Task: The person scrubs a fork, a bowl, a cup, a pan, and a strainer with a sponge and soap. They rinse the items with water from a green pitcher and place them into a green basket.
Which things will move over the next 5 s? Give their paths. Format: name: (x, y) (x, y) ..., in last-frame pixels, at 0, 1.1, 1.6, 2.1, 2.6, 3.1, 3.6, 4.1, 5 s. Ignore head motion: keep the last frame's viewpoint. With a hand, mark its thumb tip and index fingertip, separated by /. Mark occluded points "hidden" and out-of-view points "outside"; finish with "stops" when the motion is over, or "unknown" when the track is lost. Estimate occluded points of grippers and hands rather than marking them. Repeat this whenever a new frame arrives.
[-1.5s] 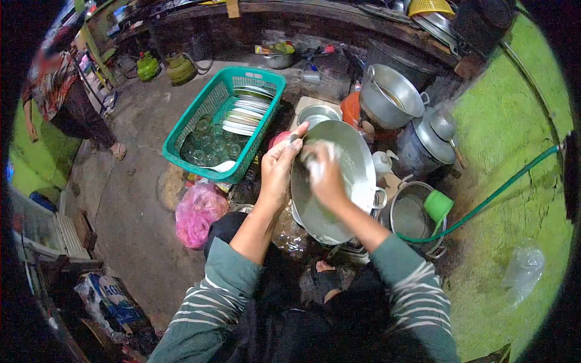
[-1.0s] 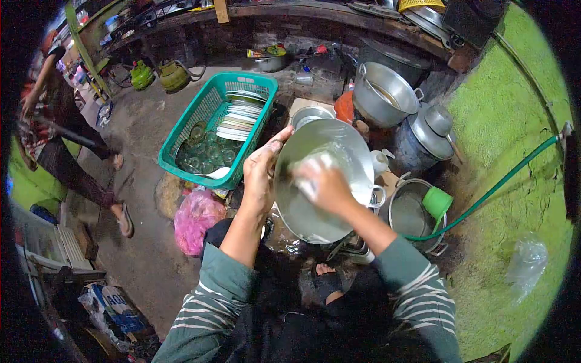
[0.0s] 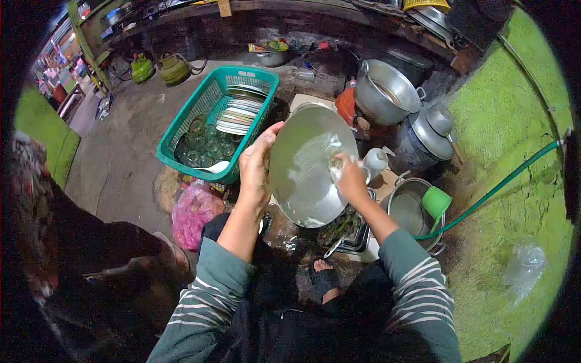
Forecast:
two-handled aluminum pan: (313, 165) (316, 177) (291, 157) (294, 160) (316, 165) (321, 183) (332, 194) (330, 204) (330, 173)
soapy green sponge: (337, 166) (339, 139) (338, 164) (377, 146) (386, 153) (351, 140) (349, 142) (321, 154) (371, 144)
left hand: (271, 135)/(283, 127) (279, 142)/(292, 137) (242, 127)/(253, 119) (228, 128)/(241, 120) (240, 142)/(253, 142) (349, 202)/(344, 192) (316, 169)/(322, 169) (318, 170)/(324, 163) (291, 147)/(302, 142)
right hand: (335, 175)/(337, 160) (342, 154)/(331, 147) (339, 177)/(335, 164) (375, 154)/(376, 145) (381, 139)/(382, 149) (352, 144)/(353, 144) (338, 147)/(342, 144) (322, 153)/(325, 145) (356, 144)/(363, 134)

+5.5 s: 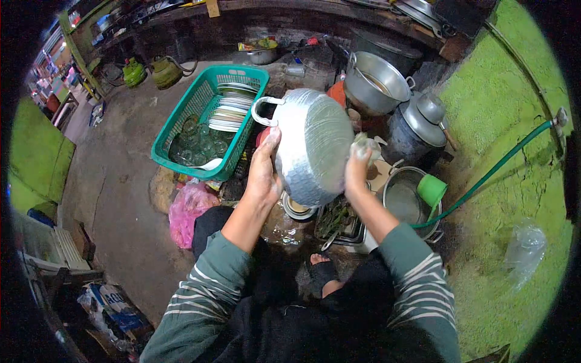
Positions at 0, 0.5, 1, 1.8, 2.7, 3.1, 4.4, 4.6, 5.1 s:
two-handled aluminum pan: (313, 147) (310, 142) (320, 158) (322, 193) (307, 192) (324, 203) (314, 164) stops
soapy green sponge: (361, 146) (347, 167) (346, 165) (343, 160) (330, 191) (347, 171) (313, 191) (310, 190) (315, 185)
left hand: (276, 131)/(287, 125) (281, 135)/(291, 128) (281, 130)/(291, 129) (319, 170)/(314, 188) (314, 182)/(305, 188) (319, 188)/(311, 191) (285, 182)/(276, 171) (294, 191)/(299, 192) (297, 194)/(304, 194)
right hand: (349, 145)/(359, 142) (345, 160)/(335, 158) (362, 158)/(351, 157) (336, 163)/(336, 153) (326, 182)/(323, 179) (337, 188)/(338, 171) (314, 200)/(314, 199) (312, 199)/(311, 197) (315, 196)/(316, 194)

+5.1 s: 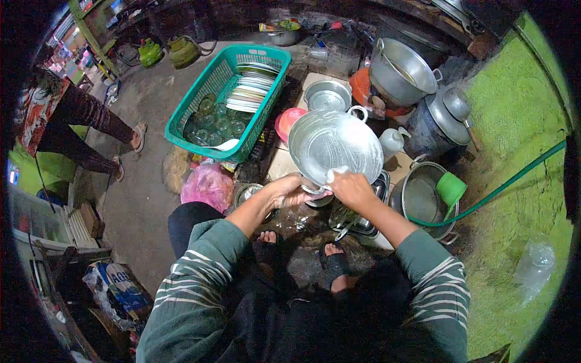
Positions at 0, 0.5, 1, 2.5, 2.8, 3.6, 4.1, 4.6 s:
two-handled aluminum pan: (335, 150) (332, 170) (354, 176) (357, 193) stops
soapy green sponge: (336, 173) (379, 174) (414, 188) (400, 135) (401, 132) (402, 131) (425, 126) (387, 114)
pink plastic strainer: (289, 125) (289, 125) (289, 125) (299, 127) (297, 126) (316, 126) (366, 117) (373, 177)
left hand: (317, 183)/(324, 182) (318, 183)/(326, 187) (345, 198)/(350, 198) (283, 134)/(284, 137) (282, 136)/(282, 135) (291, 130)/(294, 130) (342, 104)/(345, 103) (363, 168)/(368, 150)
right hand: (335, 185)/(336, 183) (386, 184)/(386, 182) (410, 193)/(417, 190) (404, 125)/(405, 130) (406, 124)/(407, 129) (401, 126)/(404, 132) (424, 128)/(426, 116) (372, 118)/(376, 109)

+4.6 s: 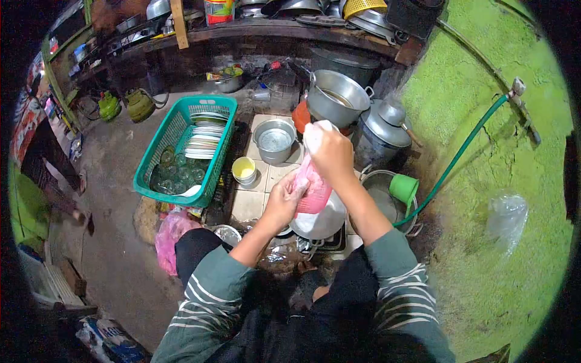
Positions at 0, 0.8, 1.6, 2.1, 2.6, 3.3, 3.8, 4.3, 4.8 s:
soapy green sponge: (316, 136) (313, 153) (301, 166) (339, 145) (289, 157) (291, 161) (272, 180) (298, 157) (312, 146)
pink plastic strainer: (312, 186) (300, 160) (278, 151) (292, 159) (289, 162) (274, 161) (283, 159) (283, 166) (273, 152)
left hand: (306, 183)/(308, 168) (293, 175)/(295, 163) (269, 162)/(265, 151) (261, 160)/(267, 155) (249, 158)/(263, 154) (241, 162)/(254, 158) (251, 160)/(263, 153) (261, 163)/(273, 154) (252, 158)/(261, 148)
right hand: (304, 142)/(307, 134) (303, 154)/(309, 145) (294, 168)/(306, 155) (325, 142)/(335, 135) (296, 173)/(290, 160) (300, 171)/(291, 159) (278, 200)/(266, 186) (287, 172)/(288, 155) (306, 148)/(302, 135)

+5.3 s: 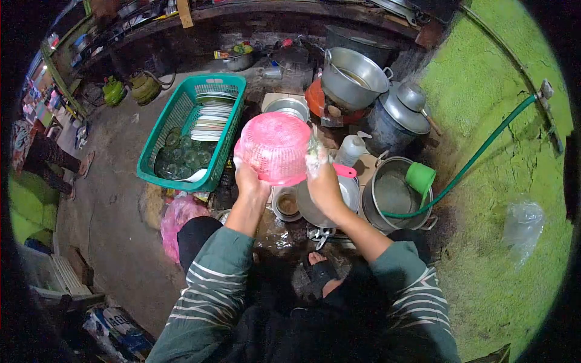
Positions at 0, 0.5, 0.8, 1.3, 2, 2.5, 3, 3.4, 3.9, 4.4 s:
soapy green sponge: (314, 150) (328, 177) (335, 180) (366, 136) (295, 161) (297, 168) (341, 141) (338, 133) (350, 128) (337, 130)
pink plastic strainer: (276, 149) (277, 137) (281, 138) (296, 157) (314, 161) (304, 165) (323, 182) (317, 172) (291, 152) (301, 162)
left hand: (242, 148)/(252, 137) (231, 137)/(247, 124) (231, 137)/(251, 128) (257, 137)/(268, 146) (293, 172)/(300, 165) (282, 163)/(295, 160) (311, 184)/(312, 179) (298, 178)/(297, 180) (255, 151)/(263, 149) (272, 157)/(276, 149)
right hand: (313, 156)/(320, 140) (320, 169)/(317, 165) (323, 182)/(328, 187) (354, 142)/(360, 136) (297, 170)/(297, 147) (298, 195)/(291, 177) (332, 144)/(332, 150) (335, 134)/(330, 135) (344, 129)/(343, 128) (326, 135)/(330, 134)

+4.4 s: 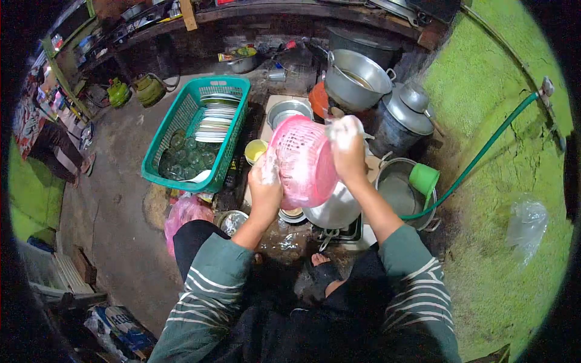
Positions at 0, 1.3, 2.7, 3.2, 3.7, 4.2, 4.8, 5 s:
soapy green sponge: (340, 130) (334, 175) (351, 188) (344, 174) (352, 149) (354, 156) (305, 189) (291, 210)
pink plastic strainer: (303, 162) (266, 166) (273, 163) (299, 146) (321, 123) (322, 131) (307, 130) (290, 136)
left hand: (275, 157)/(279, 149) (219, 133)/(234, 136) (224, 136)/(243, 134) (191, 177)/(194, 176) (186, 230)/(181, 223) (184, 248)/(181, 242) (292, 159)/(313, 169) (279, 171)/(297, 174)
right hand: (328, 135)/(333, 134) (323, 188)/(333, 176) (341, 142)/(328, 160) (339, 179)/(330, 166) (350, 147)/(354, 142) (350, 160)/(354, 149) (298, 188)/(305, 166) (288, 215)/(285, 193)

